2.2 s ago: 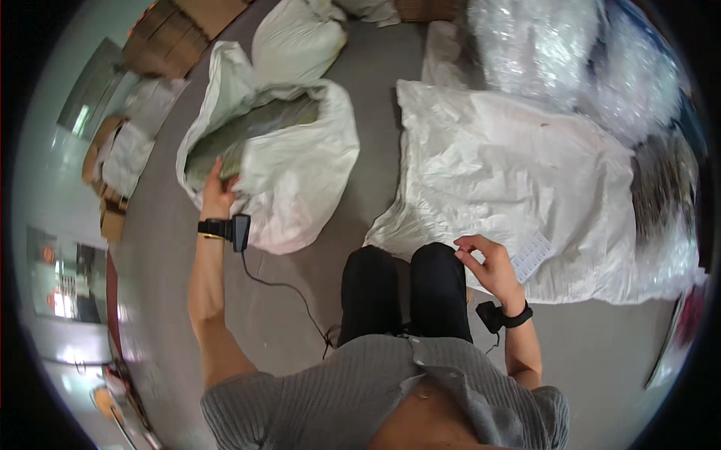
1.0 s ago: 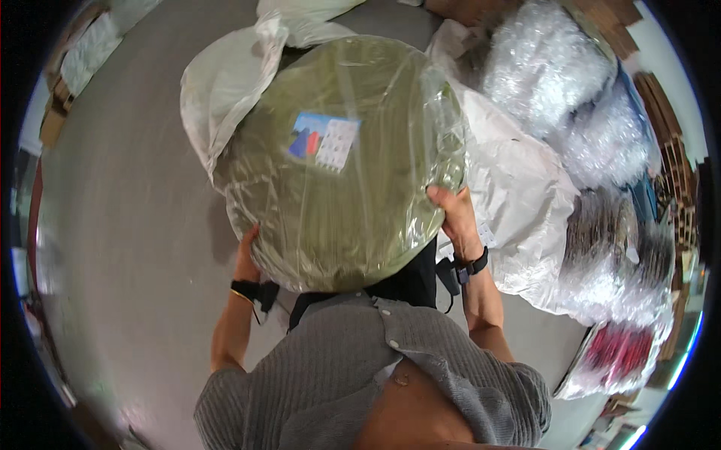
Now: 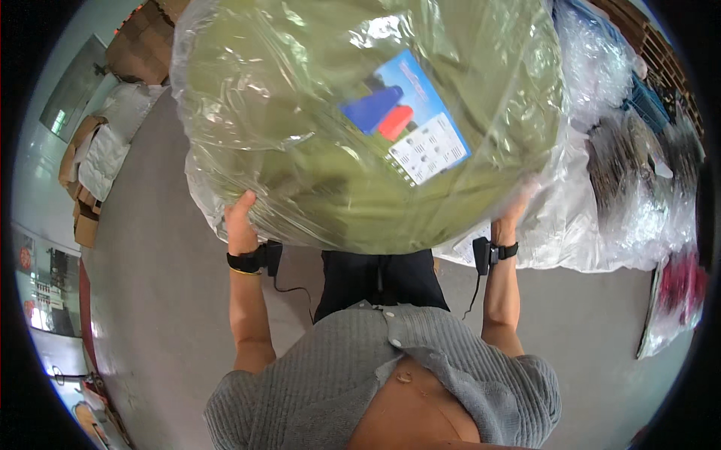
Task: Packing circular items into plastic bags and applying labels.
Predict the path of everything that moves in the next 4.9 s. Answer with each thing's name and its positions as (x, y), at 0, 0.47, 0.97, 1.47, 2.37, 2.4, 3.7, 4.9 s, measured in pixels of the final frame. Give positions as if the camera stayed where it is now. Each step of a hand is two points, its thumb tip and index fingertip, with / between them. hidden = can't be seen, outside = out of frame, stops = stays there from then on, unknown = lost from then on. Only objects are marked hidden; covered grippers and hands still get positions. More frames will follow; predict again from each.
olive green round pack in clear plastic bag: (370, 107) (378, 96) (372, 94) (365, 104) (375, 100) (377, 100) (384, 104) (376, 94)
left hand: (252, 195)/(254, 177) (247, 173)/(236, 146) (204, 165)/(190, 118) (189, 117)/(178, 94) outside outside (253, 160)/(253, 151) (195, 27)/(230, 22)
right hand: (523, 182)/(523, 169) (494, 190)/(485, 176) (487, 187)/(480, 172) (486, 218)/(476, 219) (530, 133)/(535, 106) (531, 133)/(536, 106) (563, 142)/(553, 134) (593, 70)/(570, 71)

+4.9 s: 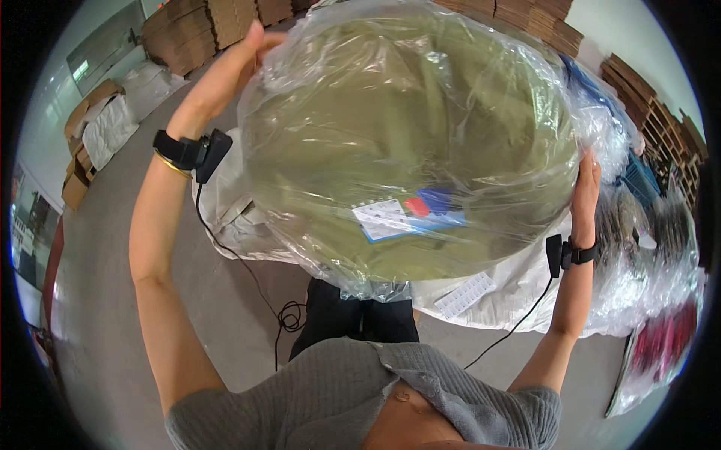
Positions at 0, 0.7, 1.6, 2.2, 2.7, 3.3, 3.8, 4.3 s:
olive green round pack in clear plastic bag: (408, 146) (376, 147) (318, 218) (291, 214) (302, 227) (319, 271) (319, 242) (372, 97)
left hand: (269, 36)/(296, 43) (232, 160)/(244, 156) (228, 289)/(226, 275) (210, 248)/(235, 246) (129, 272)/(125, 259) (220, 296)/(224, 302) (238, 265)/(240, 260) (238, 172)/(231, 159)
right hand: (590, 148)/(570, 147) (571, 174)/(557, 149) (449, 220)/(443, 217) (396, 180)/(379, 184) (471, 210)/(456, 204) (434, 241)/(432, 242) (422, 226)/(425, 224) (509, 162)/(515, 152)

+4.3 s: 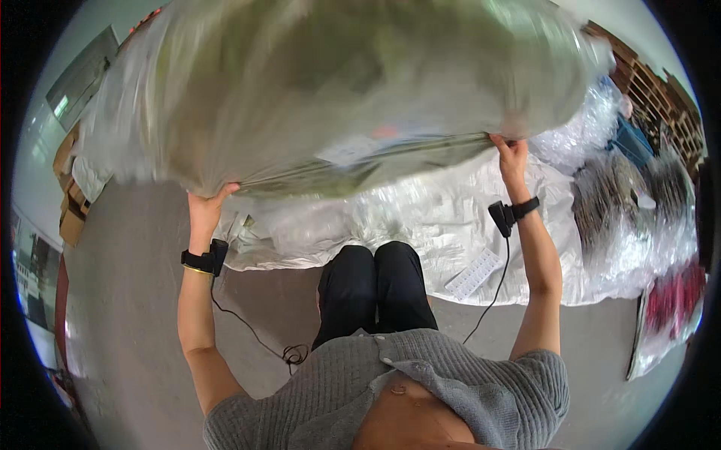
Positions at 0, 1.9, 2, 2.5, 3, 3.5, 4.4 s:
olive green round pack in clear plastic bag: (355, 90) (391, 202) (390, 173) (379, 165) (390, 177) (380, 187) (393, 186)
left hand: (233, 183)/(224, 171) (236, 174)/(239, 162) (235, 177)/(237, 165) (230, 213)/(234, 204) (231, 223)/(240, 214) (227, 226)/(237, 216) (237, 202)/(241, 192)
right hand: (496, 135)/(501, 125) (509, 172)/(510, 161) (511, 173)/(512, 163) (507, 199)/(508, 191) (523, 209)/(515, 197) (522, 214)/(513, 189) (554, 210)/(539, 200)

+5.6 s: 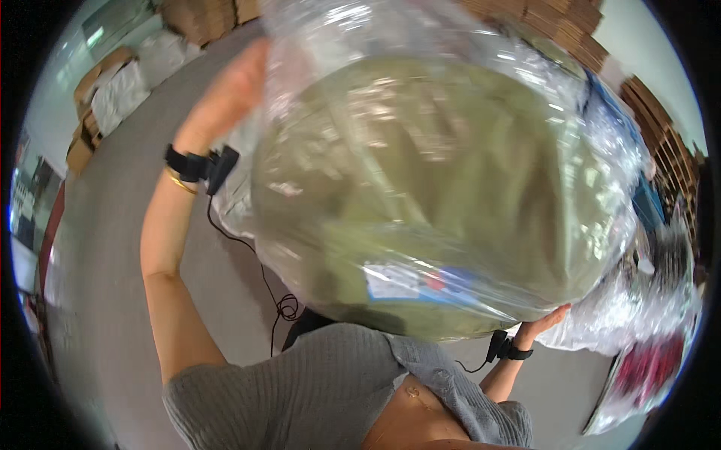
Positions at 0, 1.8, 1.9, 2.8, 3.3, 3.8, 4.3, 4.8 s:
olive green round pack in clear plastic bag: (428, 193) (418, 231) (411, 227) (417, 218) (379, 191) (369, 200) (396, 200) (394, 229)
left hand: (257, 91)/(271, 66) (342, 161)/(346, 156) (330, 163)/(337, 152) (302, 221)/(319, 228) (260, 234)/(263, 228) (253, 276)/(242, 256) (223, 261)/(234, 248) (273, 293)/(280, 287)

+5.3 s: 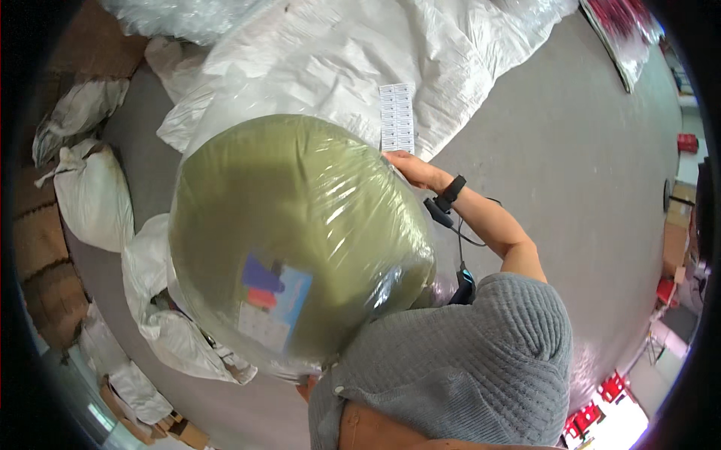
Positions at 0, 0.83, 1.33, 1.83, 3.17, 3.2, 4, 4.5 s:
white sheet of warning labels: (397, 118) (342, 71) (250, 314) (182, 313) (221, 346) (228, 347) (247, 341) (247, 321)
small white warning sticker: hidden hidden hidden hidden (188, 273) (187, 261) (218, 278) (202, 281)
left hand: (300, 374)/(294, 362) (208, 390)/(179, 379) (269, 377)/(222, 348) (178, 348)/(159, 339) (244, 368)/(236, 365) (251, 372)/(244, 368) (269, 372)/(262, 360) (281, 352)/(279, 336)
right hand: (385, 160)/(382, 161) (344, 72)/(347, 36) (286, 350)/(272, 347) (138, 183)/(147, 193) (193, 273)/(188, 270) (189, 261)/(187, 258) (241, 283)/(217, 269) (279, 312)/(267, 301)

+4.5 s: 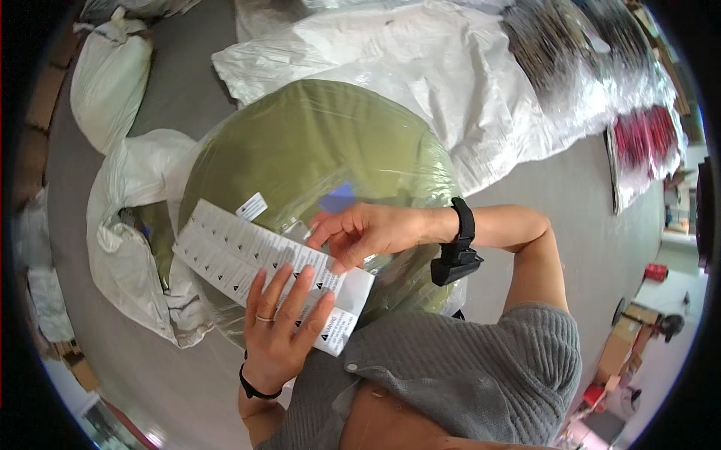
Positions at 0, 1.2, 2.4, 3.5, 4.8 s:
olive green round pack in clear plastic bag: (319, 205) (322, 228) (327, 164) (318, 197) (485, 73)
white sheet of warning labels: (274, 273) (443, 175) stops
small white warning sticker: (251, 207) (245, 202) hidden (281, 161) (474, 52)
left hand: (314, 317)/(325, 296) (217, 322)/(224, 310) (144, 271)/(165, 242) (214, 208)/(226, 207) (395, 138)/(372, 116)
right hand: (338, 270)/(316, 258) (450, 228)/(432, 226) (507, 144)/(490, 140) (428, 197)/(408, 199) (502, 142)/(504, 145)

